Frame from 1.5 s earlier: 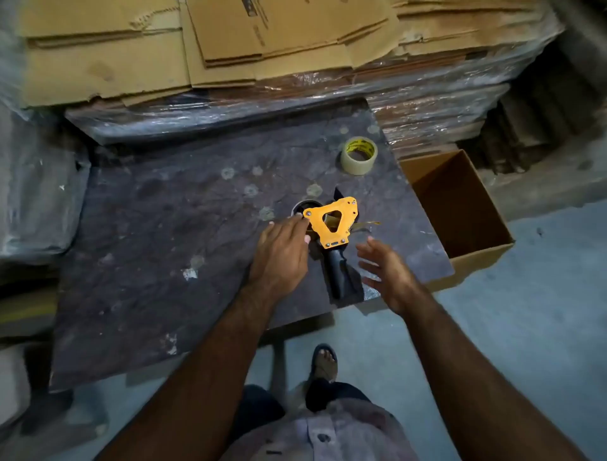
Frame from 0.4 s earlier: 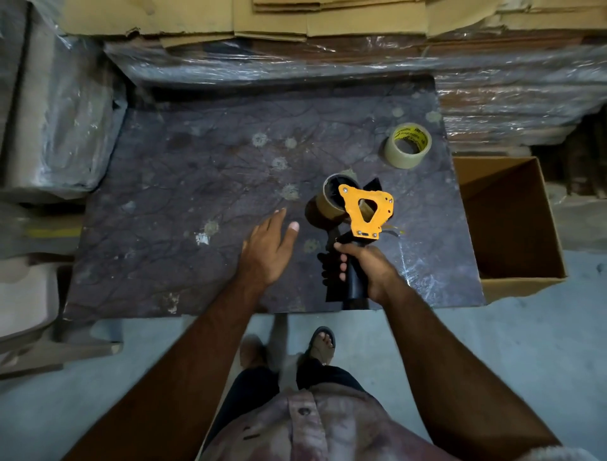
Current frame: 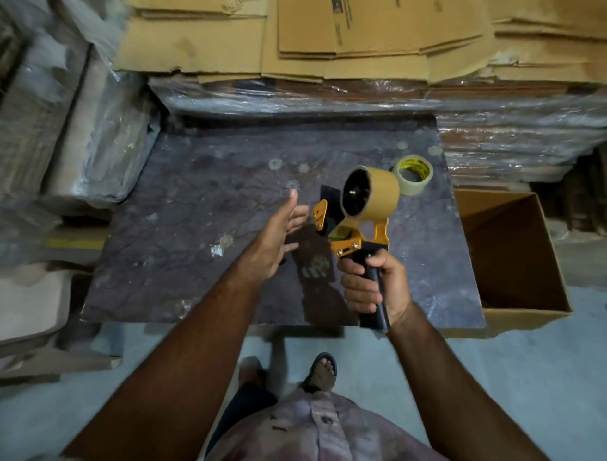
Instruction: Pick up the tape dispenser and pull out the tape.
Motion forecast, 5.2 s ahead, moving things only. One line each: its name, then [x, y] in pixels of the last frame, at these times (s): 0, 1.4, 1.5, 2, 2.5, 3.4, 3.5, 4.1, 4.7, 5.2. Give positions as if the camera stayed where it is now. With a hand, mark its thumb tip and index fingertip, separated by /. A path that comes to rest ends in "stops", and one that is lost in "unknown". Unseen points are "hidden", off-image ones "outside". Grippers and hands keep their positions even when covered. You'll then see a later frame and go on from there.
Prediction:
yellow and black tape dispenser: [360, 242] [374, 244] [373, 245] [340, 251] [290, 238] [199, 206] [195, 202] [213, 199] [228, 223] [264, 231]
brown tape roll: [370, 193] [395, 218] [393, 219] [354, 221] [302, 196] [216, 164] [212, 159] [227, 156] [254, 170] [289, 174]
left hand: [295, 192]/[314, 211] [326, 204]/[322, 195] [330, 226]/[322, 206] [296, 201]/[292, 204] [252, 177]/[233, 172] [220, 174]/[222, 141] [223, 173]/[221, 135] [217, 190]/[221, 127] [298, 204]/[284, 131] [323, 196]/[323, 141]
right hand: [356, 263]/[354, 272] [361, 266]/[366, 274] [360, 264]/[364, 274] [338, 275]/[341, 284] [290, 262]/[295, 272] [212, 231]/[213, 242] [208, 226]/[211, 237] [223, 224]/[224, 236] [232, 249]/[233, 262] [261, 257]/[263, 271]

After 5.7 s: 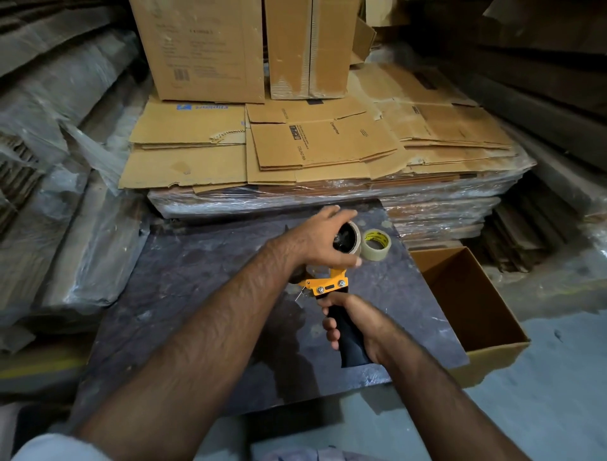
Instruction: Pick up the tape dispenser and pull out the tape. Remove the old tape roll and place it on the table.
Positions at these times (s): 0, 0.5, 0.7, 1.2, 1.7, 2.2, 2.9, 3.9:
yellow and black tape dispenser: [329, 280] [354, 297] [354, 311] [346, 313] [351, 305] [348, 317] stops
brown tape roll: [343, 240] [361, 265] [363, 285] [356, 287] [357, 283] [355, 291] [355, 292] [338, 239]
left hand: [355, 264]/[354, 212] [373, 269]/[359, 228] [343, 281]/[327, 257] [330, 322]/[322, 305] [342, 289]/[336, 281] [348, 285]/[339, 287] [346, 289]/[341, 282] [328, 239]/[327, 240]
right hand: [320, 306]/[328, 315] [343, 317]/[354, 325] [346, 330]/[356, 336] [338, 331]/[340, 337] [367, 294]/[375, 307] [360, 289]/[365, 293] [361, 291]/[377, 283] [333, 257]/[342, 222]

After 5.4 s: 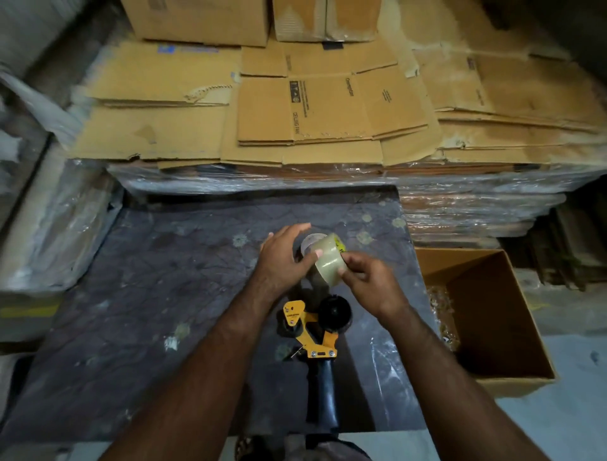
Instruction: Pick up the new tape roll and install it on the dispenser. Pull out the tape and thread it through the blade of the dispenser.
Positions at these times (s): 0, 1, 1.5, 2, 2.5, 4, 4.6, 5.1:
yellow and black tape dispenser: [318, 346] [318, 346] [318, 346] [318, 346] [318, 346] [321, 338] [321, 341] [310, 303]
clear tape roll with yellow core: [328, 259] [298, 312] [332, 304] [336, 309] [334, 314] [331, 303] [334, 308] [324, 261]
left hand: [319, 251]/[309, 227] [270, 317]/[273, 288] [314, 326]/[314, 285] [326, 328]/[321, 284] [322, 332]/[327, 284] [285, 338]/[291, 312] [293, 344]/[293, 311] [317, 290]/[294, 266]
right hand: [338, 270]/[333, 259] [280, 338]/[310, 333] [322, 337]/[341, 322] [327, 326]/[346, 282] [332, 337]/[346, 287] [320, 358]/[311, 364] [314, 362]/[321, 371] [301, 323]/[299, 338]

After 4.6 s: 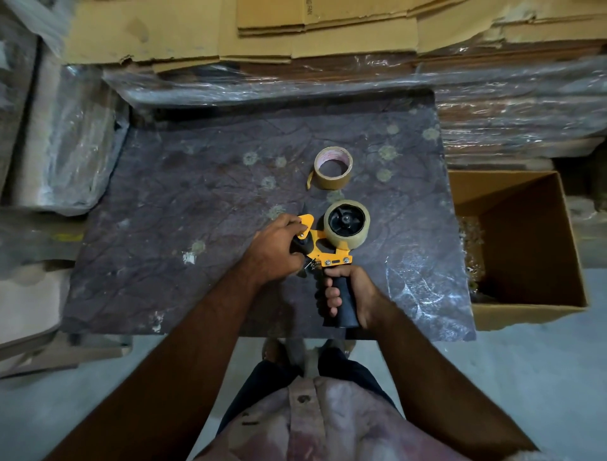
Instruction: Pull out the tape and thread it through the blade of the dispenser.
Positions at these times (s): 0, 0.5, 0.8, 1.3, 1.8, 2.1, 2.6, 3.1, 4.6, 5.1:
yellow and black tape dispenser: [332, 257] [317, 212] [298, 193] [288, 188] [290, 185] [301, 174] [303, 152] [311, 149] [326, 119] [244, 147]
clear tape roll with yellow core: [346, 223] [330, 165] [311, 139] [300, 133] [308, 129] [319, 119] [317, 97] [324, 99] [333, 68] [233, 90]
left hand: [301, 257]/[303, 227] [324, 197]/[300, 173] [306, 173]/[287, 161] [276, 153]/[273, 149] [274, 144]/[270, 143] [269, 146]/[268, 145] [246, 156]/[243, 155] [242, 129]/[244, 130] [207, 102]/[212, 100] [175, 93]/[171, 76]
right hand: [324, 276]/[330, 284] [306, 232]/[303, 247] [288, 218]/[282, 233] [276, 215]/[269, 231] [277, 212]/[270, 227] [291, 202]/[283, 218] [297, 179]/[291, 194] [305, 174]/[299, 189] [326, 146]/[320, 162] [239, 183]/[230, 201]

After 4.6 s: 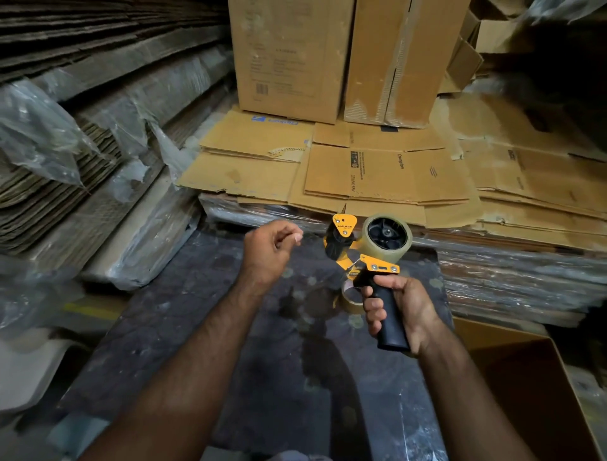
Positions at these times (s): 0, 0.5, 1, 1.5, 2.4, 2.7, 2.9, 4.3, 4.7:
yellow and black tape dispenser: [373, 264] [318, 273] [293, 307] [296, 324] [336, 379] [338, 375] [335, 387] [370, 383] [380, 394]
clear tape roll with yellow core: [383, 239] [329, 242] [311, 277] [309, 271] [294, 392] [298, 379] [326, 344] [401, 341] [413, 350]
left hand: [295, 238]/[300, 239] [277, 230]/[284, 223] [269, 308]/[274, 250] [252, 238]/[276, 248] [324, 369]/[316, 377] [310, 332]/[310, 359] [273, 323]/[291, 359] [340, 380]/[342, 382] [320, 376]/[323, 379]
right hand: [372, 282]/[368, 293] [314, 296]/[308, 308] [287, 327]/[275, 341] [285, 352]/[286, 372] [351, 420]/[374, 411] [351, 426]/[365, 411] [339, 429]/[343, 432] [352, 411]/[353, 428] [363, 422]/[363, 440]

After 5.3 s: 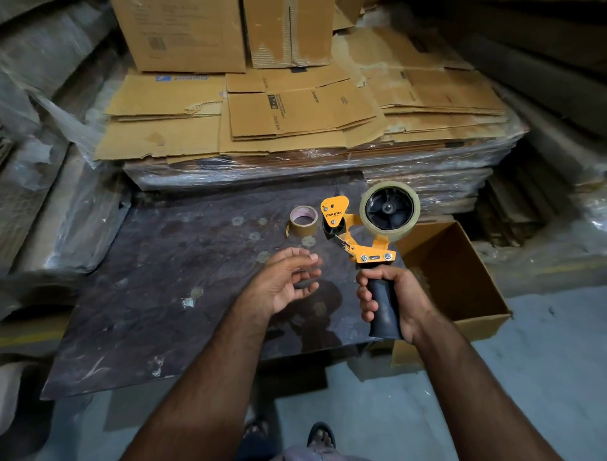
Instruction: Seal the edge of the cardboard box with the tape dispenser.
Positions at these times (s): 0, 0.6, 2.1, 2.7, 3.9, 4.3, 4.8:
yellow and black tape dispenser: [370, 251] [396, 290] [411, 351] [431, 382] [429, 401] [457, 424] [420, 348]
clear tape roll with yellow core: [389, 210] [399, 260] [403, 325] [441, 352] [434, 364] [478, 390] [453, 322]
left hand: [319, 261]/[311, 256] [359, 252]/[359, 244] [387, 292]/[380, 278] [407, 321]/[383, 279] [412, 327]/[387, 280] [408, 324]/[390, 279] [357, 309]/[342, 293]
right hand: [360, 276]/[363, 283] [398, 313]/[403, 319] [416, 372]/[426, 382] [427, 411]/[432, 421] [422, 428]/[427, 435] [438, 449]/outside [399, 367]/[409, 386]

